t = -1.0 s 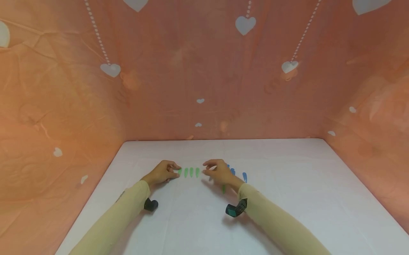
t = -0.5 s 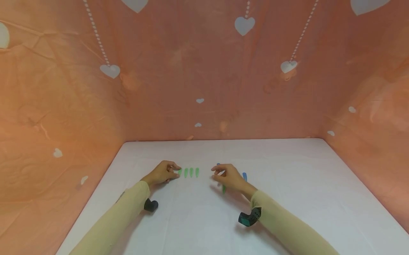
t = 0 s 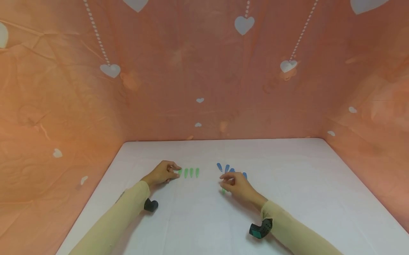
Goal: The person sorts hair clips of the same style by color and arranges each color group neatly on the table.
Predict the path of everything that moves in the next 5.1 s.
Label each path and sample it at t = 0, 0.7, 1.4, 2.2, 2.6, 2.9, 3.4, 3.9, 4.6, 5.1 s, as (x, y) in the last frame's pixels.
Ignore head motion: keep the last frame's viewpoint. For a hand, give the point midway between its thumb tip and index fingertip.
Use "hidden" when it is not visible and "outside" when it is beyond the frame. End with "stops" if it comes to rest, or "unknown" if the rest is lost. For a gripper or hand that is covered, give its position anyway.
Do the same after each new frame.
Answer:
green hair clip: (223, 191) (223, 187) (222, 187) (221, 189) (222, 187) (221, 184) (215, 177) (208, 173) (206, 172) (205, 173)
right hand: (218, 182) (220, 188) (218, 188) (219, 191) (220, 189) (219, 184) (214, 176) (207, 174) (204, 173) (202, 174)

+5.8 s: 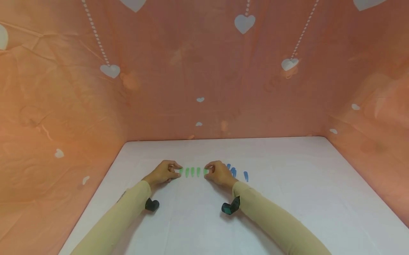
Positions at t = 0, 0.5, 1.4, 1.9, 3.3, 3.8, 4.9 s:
left hand: (178, 172) (179, 172) (181, 165) (195, 159) (222, 166) (222, 167) (216, 162)
right hand: (203, 173) (203, 171) (229, 160) (232, 165) (232, 172) stops

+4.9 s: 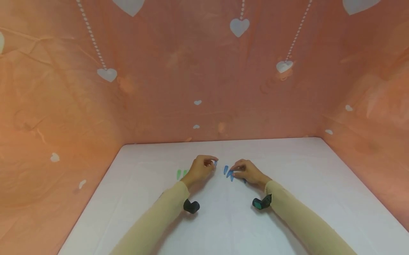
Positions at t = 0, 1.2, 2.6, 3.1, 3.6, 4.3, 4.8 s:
blue hair clip: (215, 164) (177, 175) (176, 187) stops
left hand: (214, 163) (175, 175) (174, 188) stops
right hand: (229, 173) (228, 173) (229, 173) (229, 173) (228, 170) (224, 167) (222, 167)

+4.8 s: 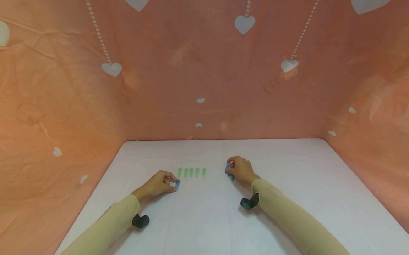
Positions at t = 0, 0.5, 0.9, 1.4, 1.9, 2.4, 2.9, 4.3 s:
blue hair clip: (228, 167) (226, 168) (224, 167) (219, 167) (211, 169) (201, 175) (192, 181) (185, 186)
right hand: (224, 166) (222, 168) (221, 167) (217, 165) (209, 168) (199, 175) (190, 181) (182, 187)

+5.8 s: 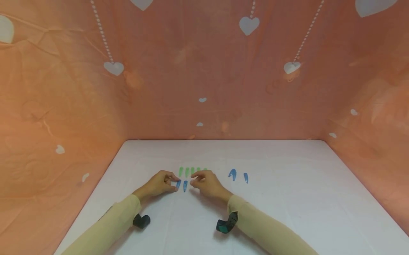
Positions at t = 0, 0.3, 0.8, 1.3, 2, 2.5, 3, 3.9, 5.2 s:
blue hair clip: (246, 178) (246, 178) (246, 178) (246, 178) (246, 178) (245, 176) (245, 175) (239, 176) (207, 183)
right hand: (188, 181) (196, 180) (215, 175) (227, 173) (242, 170) (243, 175) (243, 174) (238, 175) (205, 182)

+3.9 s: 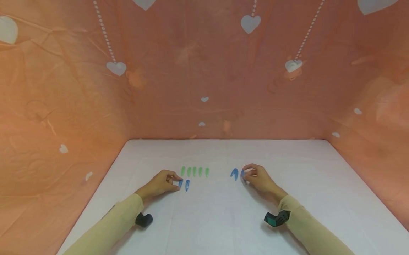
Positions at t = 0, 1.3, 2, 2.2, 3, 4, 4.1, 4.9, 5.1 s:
blue hair clip: (243, 175) (210, 183) (195, 182) (193, 183) stops
right hand: (241, 174) (208, 182) (194, 182) (192, 182) (190, 183) (190, 184) (190, 183) (200, 177) (205, 174)

